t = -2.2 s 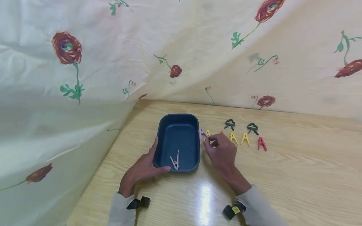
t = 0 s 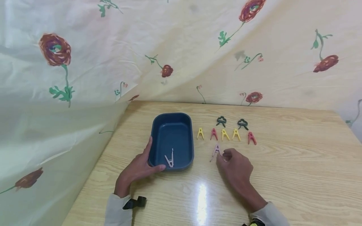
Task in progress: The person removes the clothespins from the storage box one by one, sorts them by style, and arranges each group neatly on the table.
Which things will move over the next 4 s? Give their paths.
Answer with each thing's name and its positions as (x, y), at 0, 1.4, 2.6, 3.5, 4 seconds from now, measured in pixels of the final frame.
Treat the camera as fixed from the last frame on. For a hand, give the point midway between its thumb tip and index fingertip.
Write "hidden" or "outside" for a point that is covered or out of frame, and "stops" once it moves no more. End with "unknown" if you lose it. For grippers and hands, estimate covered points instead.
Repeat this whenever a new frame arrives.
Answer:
light pink clothespin: (170, 160) (170, 160) (167, 161) (167, 155) (172, 146)
right hand: (227, 153) (176, 149) (181, 155) (177, 150) (184, 141)

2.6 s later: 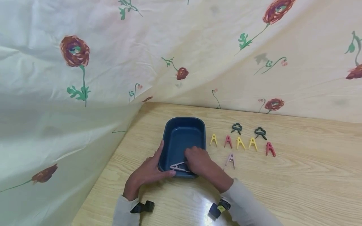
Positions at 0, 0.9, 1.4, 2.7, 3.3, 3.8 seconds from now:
light pink clothespin: (178, 167) (178, 161) (184, 151) (237, 148) (252, 159) (255, 163)
right hand: (192, 161) (189, 155) (196, 147) (253, 148) (268, 160) (268, 166)

